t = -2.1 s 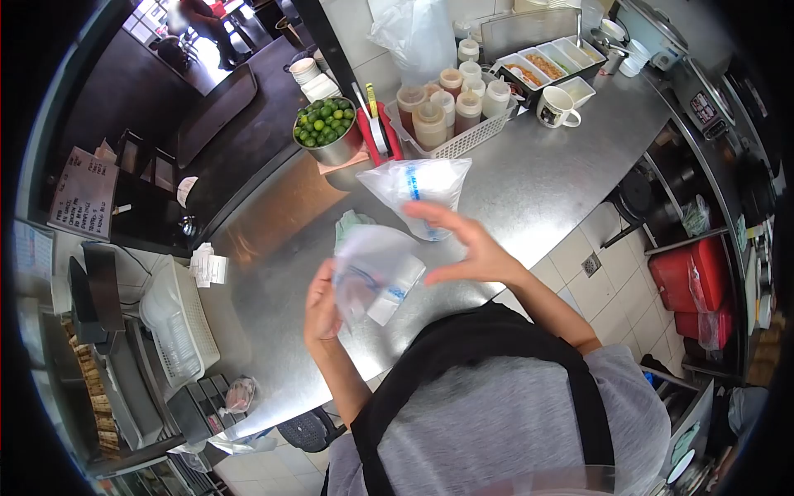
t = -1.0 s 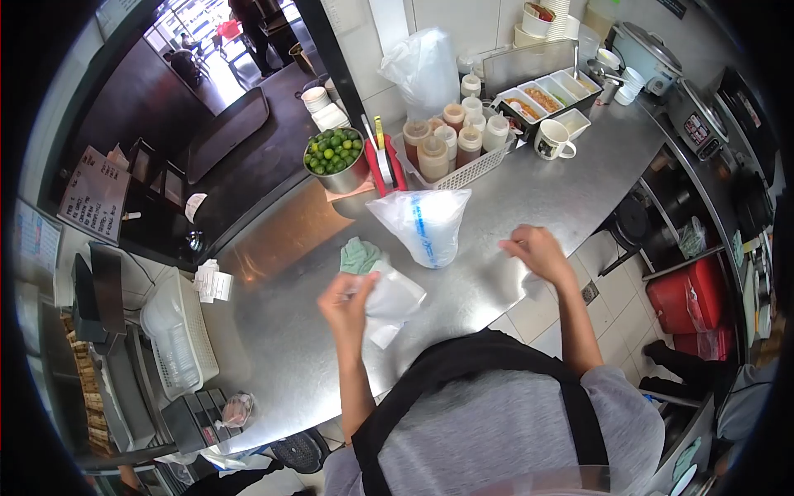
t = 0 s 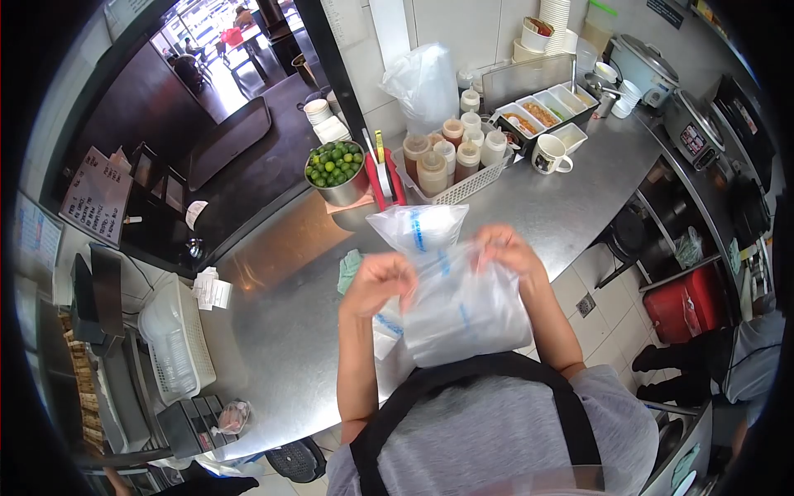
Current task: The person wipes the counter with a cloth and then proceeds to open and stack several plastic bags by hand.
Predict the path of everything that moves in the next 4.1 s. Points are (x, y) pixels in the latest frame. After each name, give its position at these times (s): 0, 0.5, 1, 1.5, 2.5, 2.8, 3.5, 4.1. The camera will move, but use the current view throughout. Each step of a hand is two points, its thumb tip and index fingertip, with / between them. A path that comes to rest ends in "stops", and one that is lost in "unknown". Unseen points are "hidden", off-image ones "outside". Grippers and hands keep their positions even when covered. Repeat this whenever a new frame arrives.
clear plastic bag with blue stripe: (462, 304) (442, 232) (427, 226) (438, 223) (438, 223) (438, 223) hidden hidden
clear plastic bag with blue stripe: (481, 298) (477, 285) (482, 293) (512, 270) (518, 283) (531, 300) (437, 232) (425, 242)
left hand: (408, 274)/(407, 287) (408, 235)/(406, 228) (445, 268)/(418, 230) (445, 282)/(394, 247) (424, 271)/(416, 298) (386, 256)/(389, 269) (410, 252)/(417, 243) (422, 269)/(420, 246)
right hand: (482, 255)/(475, 260) (443, 224)/(444, 214) (456, 252)/(456, 237) (486, 235)/(477, 233) (493, 251)/(487, 270) (481, 269)/(474, 268) (452, 238)/(444, 226) (455, 257)/(455, 227)

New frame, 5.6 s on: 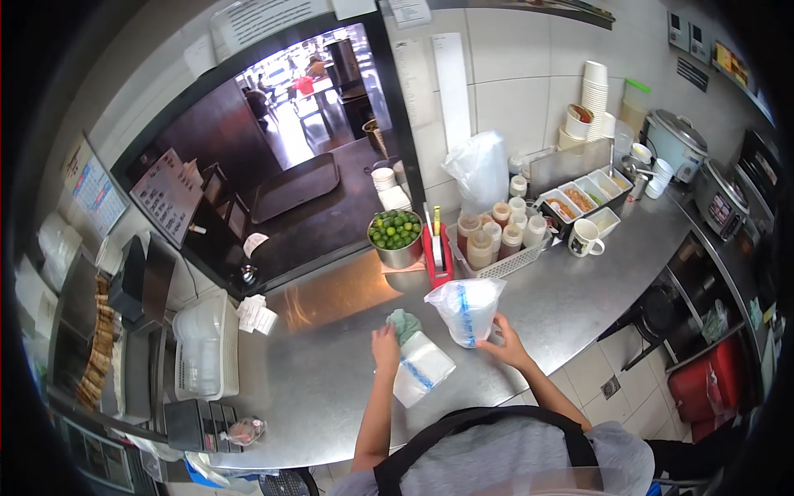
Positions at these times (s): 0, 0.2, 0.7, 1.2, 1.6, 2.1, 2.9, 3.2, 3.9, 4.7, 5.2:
clear plastic bag with blue stripe: (422, 370) (422, 370) (422, 370) (431, 356) (458, 368) (444, 369) (487, 379) (483, 375) (488, 314) (467, 303) (471, 299)
clear plastic bag with blue stripe: hidden hidden hidden (431, 359) (462, 371) (511, 358) (517, 384) (518, 381) (506, 359) (491, 367) (516, 353)
left hand: (398, 332)/(394, 325) (395, 333)/(388, 330) (406, 363)/(405, 360) (403, 348)/(417, 348) (434, 345)/(430, 340) (411, 344)/(406, 343) (470, 371)/(466, 381) (458, 349)/(461, 367) (449, 286)/(448, 287) (480, 330)/(464, 296) (495, 356)/(471, 322)
right hand: (479, 346)/(491, 311) (487, 348)/(499, 311) (518, 328)/(526, 302) (470, 352)/(468, 324) (469, 331)/(473, 325) (533, 314)/(531, 309) (502, 346)/(496, 360) (514, 355)/(507, 371) (491, 281)/(493, 277) (487, 305)/(488, 301) (535, 310)/(525, 310)

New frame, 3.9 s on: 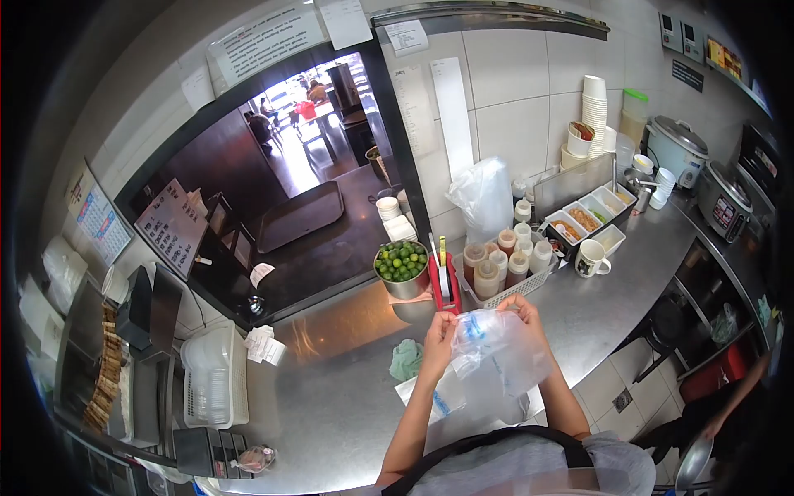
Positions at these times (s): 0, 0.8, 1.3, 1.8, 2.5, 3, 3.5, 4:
clear plastic bag with blue stripe: (496, 347) (475, 334) (479, 331) (479, 331) (479, 331) hidden hidden hidden
clear plastic bag with blue stripe: (515, 391) (502, 394) (531, 383) (522, 385) (517, 396) (501, 360) (488, 331) (484, 336)
left hand: (456, 320)/(455, 321) (488, 362)/(472, 329) (504, 388)/(479, 356) (510, 377)/(507, 362) (497, 378)/(495, 381) (472, 332)/(471, 324) (457, 331)/(457, 325) (455, 364)/(447, 358)
right hand: (498, 315)/(500, 311) (495, 334)/(497, 330) (542, 341)/(533, 341) (536, 353)/(529, 347) (540, 353)/(535, 375) (514, 319)/(511, 308) (499, 331)/(496, 326) (503, 353)/(503, 335)

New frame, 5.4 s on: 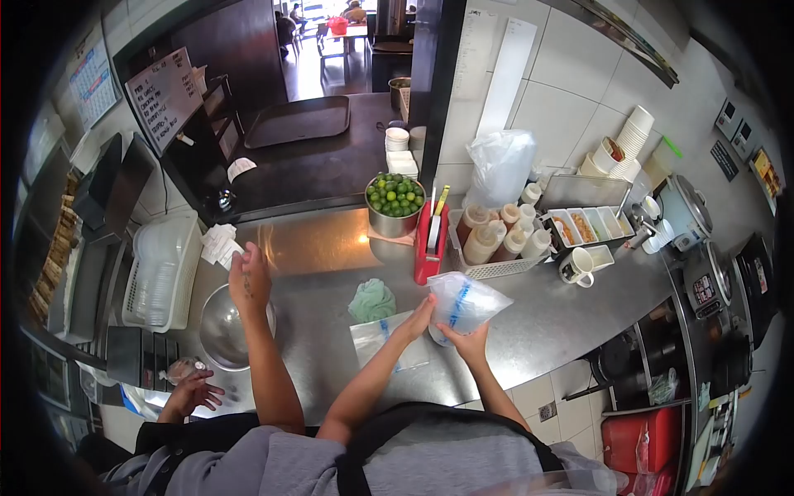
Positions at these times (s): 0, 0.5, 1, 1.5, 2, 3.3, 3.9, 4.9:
clear plastic bag with blue stripe: hidden (394, 343) (394, 343) (395, 344) (413, 334) (471, 380) (481, 367) (474, 289)
clear plastic bag with blue stripe: hidden hidden hidden hidden (412, 339) (502, 376) hidden (479, 343)
left hand: (433, 295)/(445, 291) (370, 290)/(368, 286) (381, 320)/(381, 315) (371, 328)/(368, 326) (385, 352)/(385, 352) (464, 355)/(451, 351) (475, 357)/(479, 366) (447, 290)/(448, 282)
right hand: (439, 326)/(468, 298) (453, 319)/(482, 289) (461, 321)/(482, 286) (482, 324)/(503, 283) (458, 356)/(469, 316) (518, 353)/(516, 330) (477, 340)/(477, 329) (486, 293)/(492, 280)

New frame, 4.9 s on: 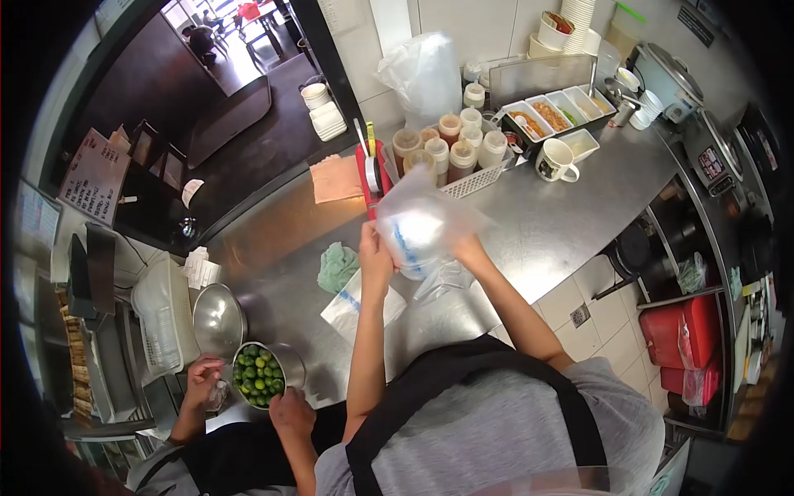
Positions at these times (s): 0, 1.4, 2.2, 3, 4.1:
clear plastic bag with blue stripe: (444, 285) (454, 316) (447, 285) (416, 228) (412, 243)
left hand: (391, 236)/(390, 227) (426, 278)/(421, 279) (379, 226)/(387, 230) (361, 221)/(381, 210) (341, 313)/(336, 306)
right hand: (435, 227)/(438, 209) (448, 308)/(433, 279) (467, 216)/(458, 216) (436, 243)/(449, 209) (456, 279)/(475, 227)

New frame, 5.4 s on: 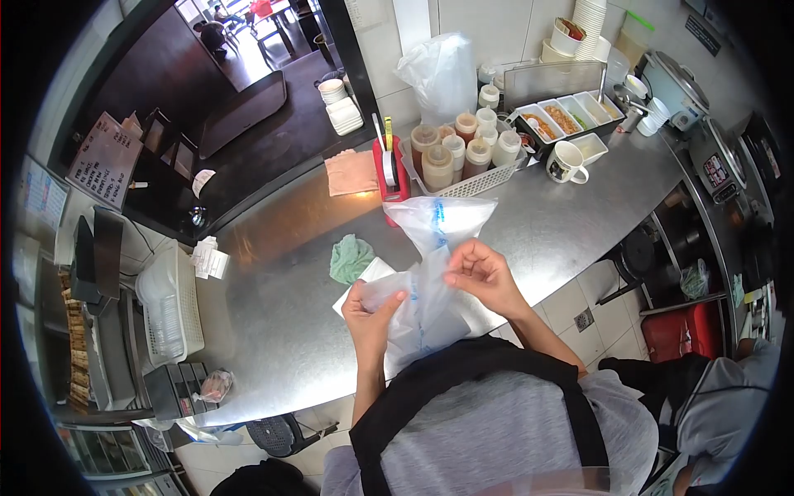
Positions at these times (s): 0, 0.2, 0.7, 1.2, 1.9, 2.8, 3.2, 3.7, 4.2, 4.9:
clear plastic bag with blue stripe: (414, 308) (423, 312) (416, 318) (443, 313) (431, 328) (447, 219) (450, 223) (454, 226) (446, 214) (446, 214)
clear plastic bag with blue stripe: (424, 305) (430, 317) (496, 290) (485, 305) (485, 319) (457, 286) (462, 286) (472, 300) (483, 289) (450, 323)
left hand: (405, 291)/(384, 297) (416, 294)/(397, 299) (388, 285)/(377, 271) (440, 293)/(428, 292) (394, 270)/(409, 276) (419, 219)/(418, 218) (424, 240)/(422, 235) (423, 234)/(420, 229) (457, 282)/(449, 256) (430, 297)/(417, 300)
right hand: (447, 295)/(443, 262) (429, 316)/(422, 279) (494, 289)/(485, 260) (473, 270)/(472, 271) (475, 298)/(475, 296) (468, 221)/(467, 213) (469, 230)/(467, 220) (465, 229)/(468, 213) (480, 255)/(467, 257) (457, 294)/(461, 288)

